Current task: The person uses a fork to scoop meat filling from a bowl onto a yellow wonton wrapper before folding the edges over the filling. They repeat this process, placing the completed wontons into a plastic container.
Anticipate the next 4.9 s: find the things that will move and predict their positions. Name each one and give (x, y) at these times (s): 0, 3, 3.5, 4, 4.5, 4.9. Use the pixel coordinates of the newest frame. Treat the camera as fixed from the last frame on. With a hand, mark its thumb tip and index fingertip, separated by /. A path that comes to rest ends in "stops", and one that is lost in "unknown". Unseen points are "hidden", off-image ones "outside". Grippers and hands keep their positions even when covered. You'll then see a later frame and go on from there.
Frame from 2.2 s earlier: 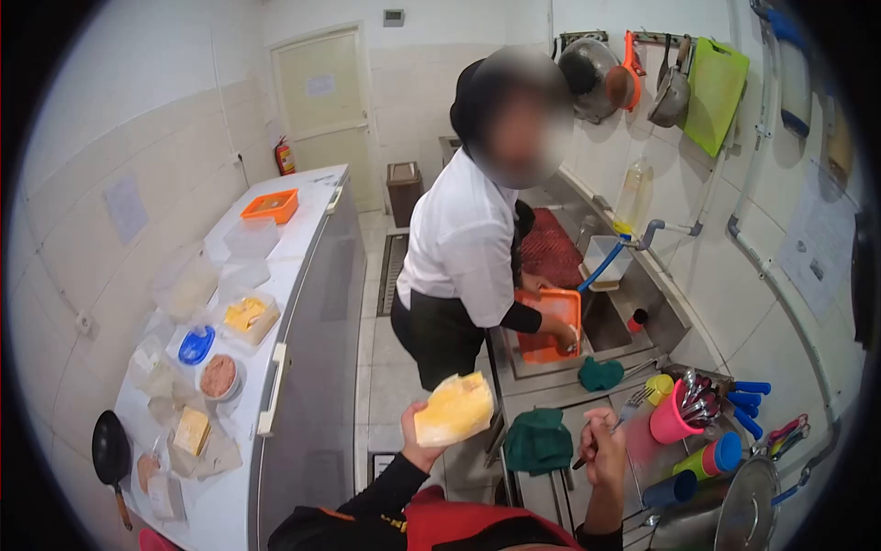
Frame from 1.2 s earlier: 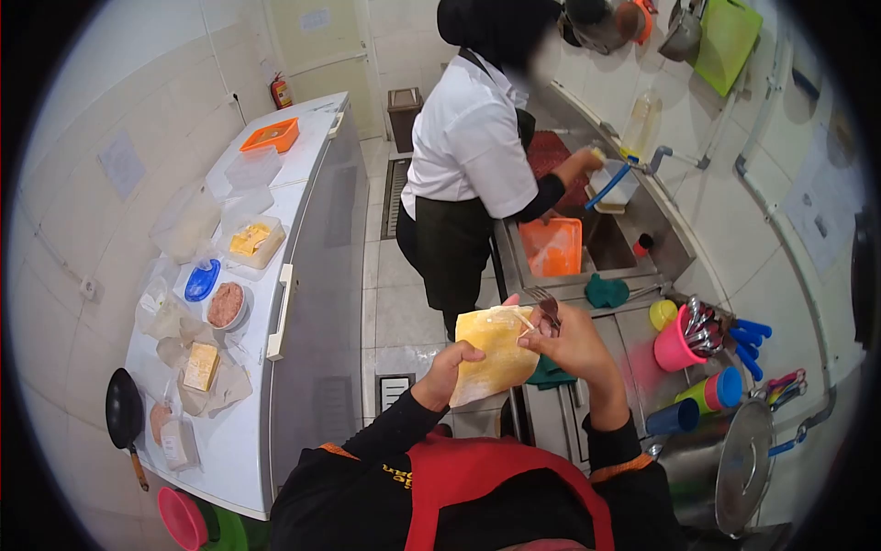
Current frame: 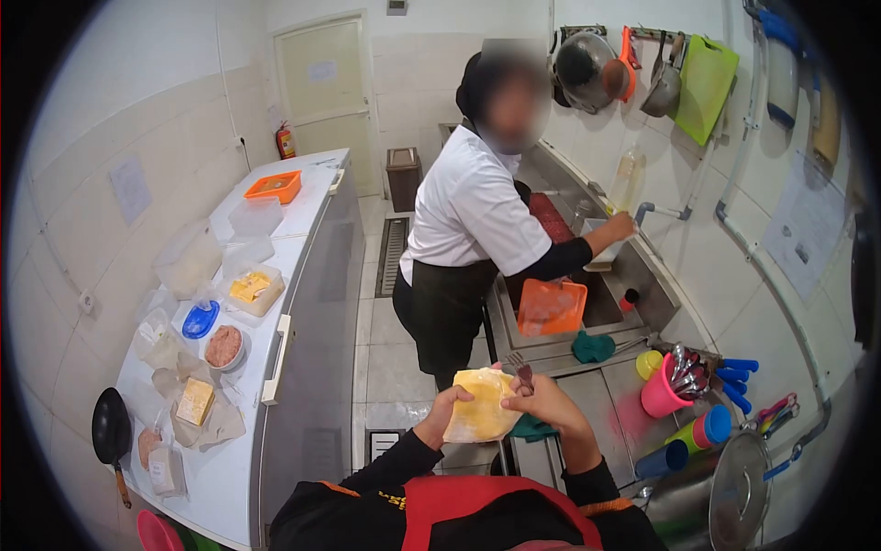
stack of yellow wonton wrappers: (482, 405) hidden hidden (190, 492) (197, 478) (212, 534)
metal fork: (523, 375) hidden hidden hidden hidden (168, 507)

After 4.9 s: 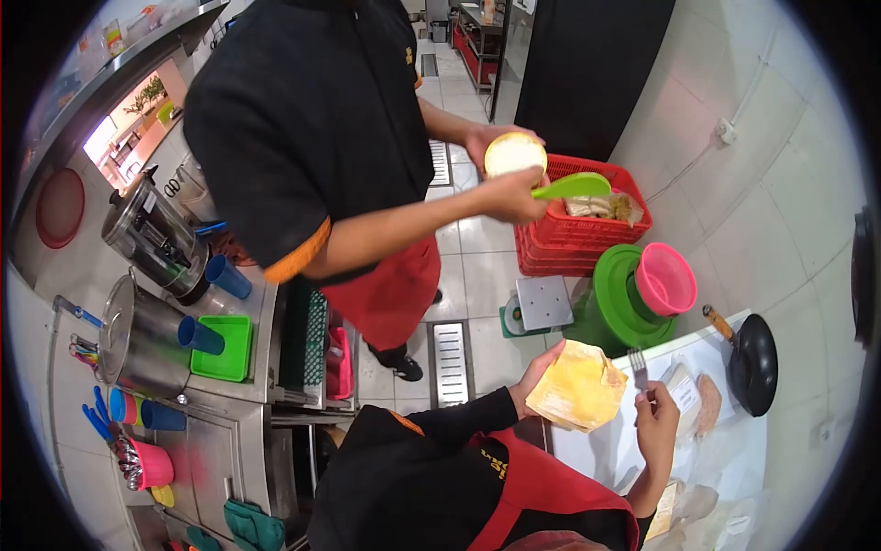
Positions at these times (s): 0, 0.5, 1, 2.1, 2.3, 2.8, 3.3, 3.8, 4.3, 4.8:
stack of yellow wonton wrappers: (578, 387) (577, 365) (563, 334) (498, 306) (494, 310) (489, 314) (493, 320) (498, 307) (511, 318) (507, 334)
metal fork: (643, 384) (580, 343) (561, 341) (497, 313) (493, 317) (489, 320) (494, 328) (499, 316) (506, 326) (500, 339)
yellow wonton with meat filling: hidden hidden (584, 315) (514, 285) (508, 289) (504, 292) (508, 297) (514, 286) (531, 297) (527, 309)
left hand: (564, 340)/(598, 355) (589, 343)/(610, 348) (554, 317)/(580, 313) (482, 293)/(508, 282) (476, 297)/(501, 288) (471, 303)/(494, 294) (471, 310)/(495, 304) (477, 294)/(502, 286) (490, 304)/(519, 292) (485, 317)/(512, 307)
right hand: (640, 395)/(640, 389) (589, 365)/(594, 343) (639, 302)/(633, 322) (548, 215)/(547, 212) (512, 194)/(513, 187) (499, 187)/(499, 177) (508, 185)/(511, 181) (524, 219)/(528, 223) (639, 407)/(628, 381) (673, 510)/(678, 458)

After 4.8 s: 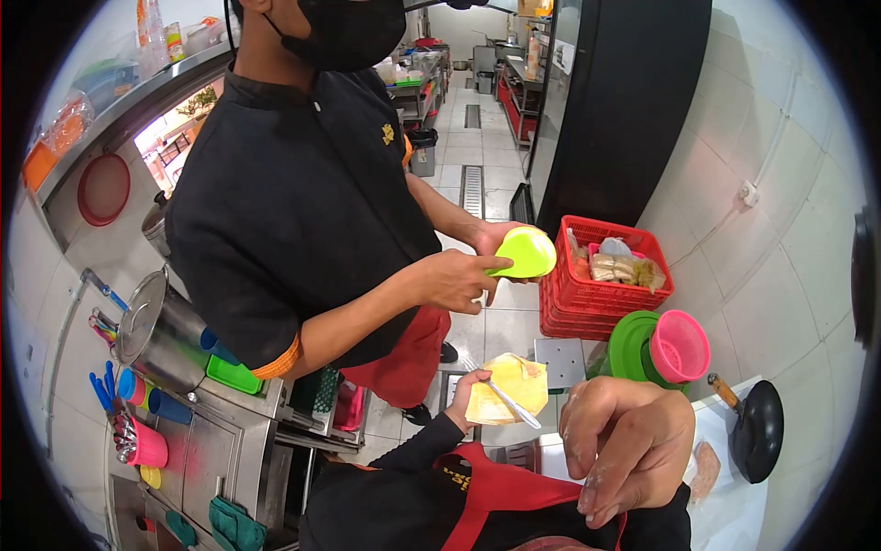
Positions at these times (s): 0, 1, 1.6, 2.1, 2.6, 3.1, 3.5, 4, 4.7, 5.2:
stack of yellow wonton wrappers: (508, 390) (508, 396) (508, 395) (510, 392) (508, 392) (509, 393) (512, 393) (511, 394) (526, 392) (531, 393)
metal fork: (501, 394) (500, 399) (503, 400) (506, 399) (502, 395) (502, 395) (505, 396) (502, 396) (518, 395) (526, 395)
yellow wonton with meat filling: (530, 369) (530, 377) (530, 376) (532, 372) (530, 371) (531, 371) (534, 373) (532, 374) (548, 373) (554, 374)
left hand: (489, 372)/(517, 365) (487, 380)/(515, 372) (488, 379)/(516, 373) (490, 375)/(518, 370) (488, 375)/(516, 369) (487, 377)/(515, 369) (490, 378)/(518, 368) (488, 378)/(517, 370) (508, 376)/(536, 371) (516, 375)/(543, 372)
right hand: (582, 548)/(593, 504) outside/(610, 546) (669, 485)/(666, 464) (703, 434)/(691, 416) (714, 418)/(703, 404) stops

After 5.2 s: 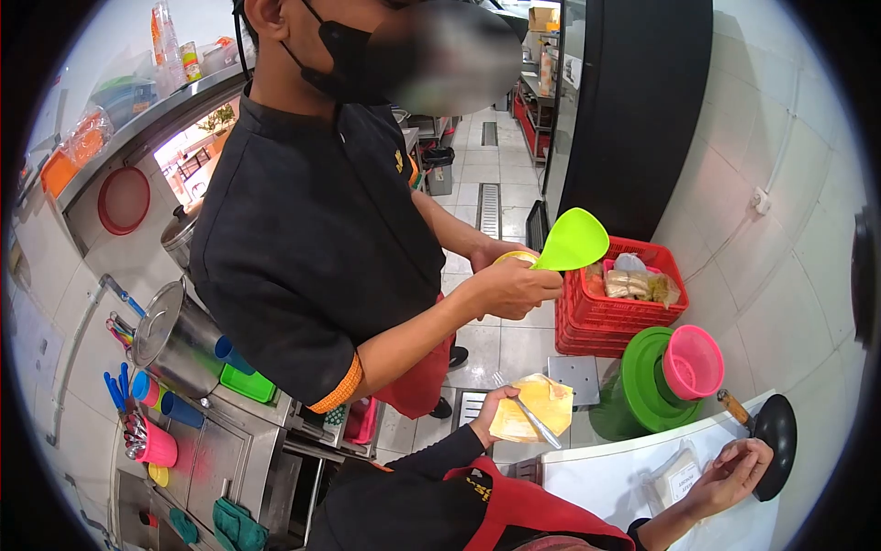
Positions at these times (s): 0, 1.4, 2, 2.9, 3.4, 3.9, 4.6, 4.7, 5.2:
stack of yellow wonton wrappers: (533, 409) (534, 408) (547, 427) outside hidden hidden outside outside outside
metal fork: (527, 412) (538, 412) (545, 439) outside hidden hidden outside outside outside
yellow wonton with meat filling: (556, 391) (552, 389) hidden hidden hidden hidden outside outside outside
left hand: (518, 392)/(546, 389) (518, 387)/(542, 386) (538, 402)/(561, 410) outside unknown
right hand: (754, 453)/(747, 446) (717, 408)/(705, 398) unknown

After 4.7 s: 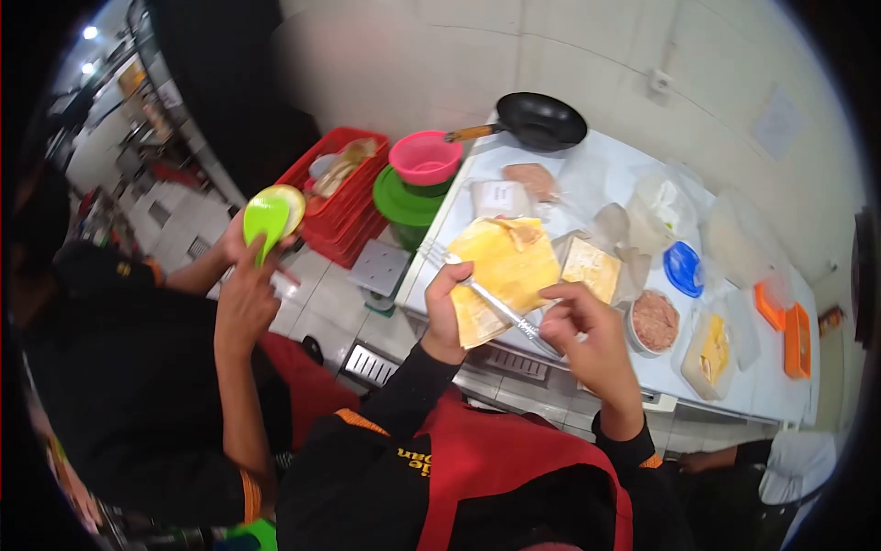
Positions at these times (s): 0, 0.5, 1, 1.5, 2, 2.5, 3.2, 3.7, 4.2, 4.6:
stack of yellow wonton wrappers: (502, 275) (527, 256) (535, 263) (560, 276) (623, 306) (638, 309) (618, 288) (545, 250) (574, 287) (605, 314)
metal fork: (491, 299) (618, 218) (557, 216) (575, 224) (670, 279) (737, 326) (725, 334) (693, 327) (671, 335) (652, 341)
yellow wonton with meat filling: (522, 233) (561, 234) (557, 241) (578, 251) (662, 301) (733, 341) (714, 348) (725, 330) stops
left hand: (469, 263)/(505, 230) (501, 241)/(539, 221) (516, 253)/(543, 237) (539, 260)/(561, 249) (594, 279)/(618, 284) (630, 284)/(646, 288) (611, 265)/(618, 255) (513, 237)/(539, 229) (556, 265)/(578, 265) (598, 294)/(613, 302)
right hand: (548, 319)/(545, 299) (580, 247)/(589, 243) (561, 250)/(575, 242) (580, 261)/(578, 255) (666, 308)/(664, 303) (733, 346)/(735, 342) (720, 351)/(724, 351) (705, 335)/(697, 331) (685, 353)/(679, 340) (655, 359)/(652, 343)

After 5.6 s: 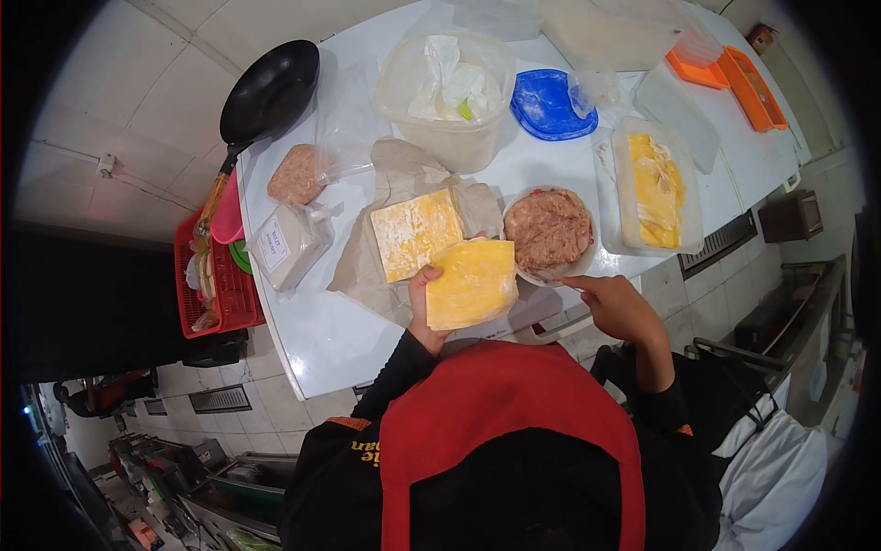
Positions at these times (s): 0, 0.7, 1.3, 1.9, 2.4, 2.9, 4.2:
stack of yellow wonton wrappers: (471, 284) (488, 305) (479, 299) (478, 297) (476, 297) (443, 299) (440, 325)
metal fork: (553, 280) (567, 280) (585, 275) (573, 276) (555, 278) (585, 273) (540, 223)
left hand: (436, 271)/(482, 237) (453, 297)/(497, 259) (441, 293)/(484, 252) (440, 289)/(484, 251) (437, 291)/(485, 250) (396, 299)/(438, 256) (386, 329)/(445, 257)
right hand: (585, 296)/(565, 280) (596, 299)/(577, 281) (610, 290)/(588, 272) (599, 289)/(574, 274) (581, 290)/(561, 273) (601, 286)/(579, 268) (513, 269)/(508, 273)

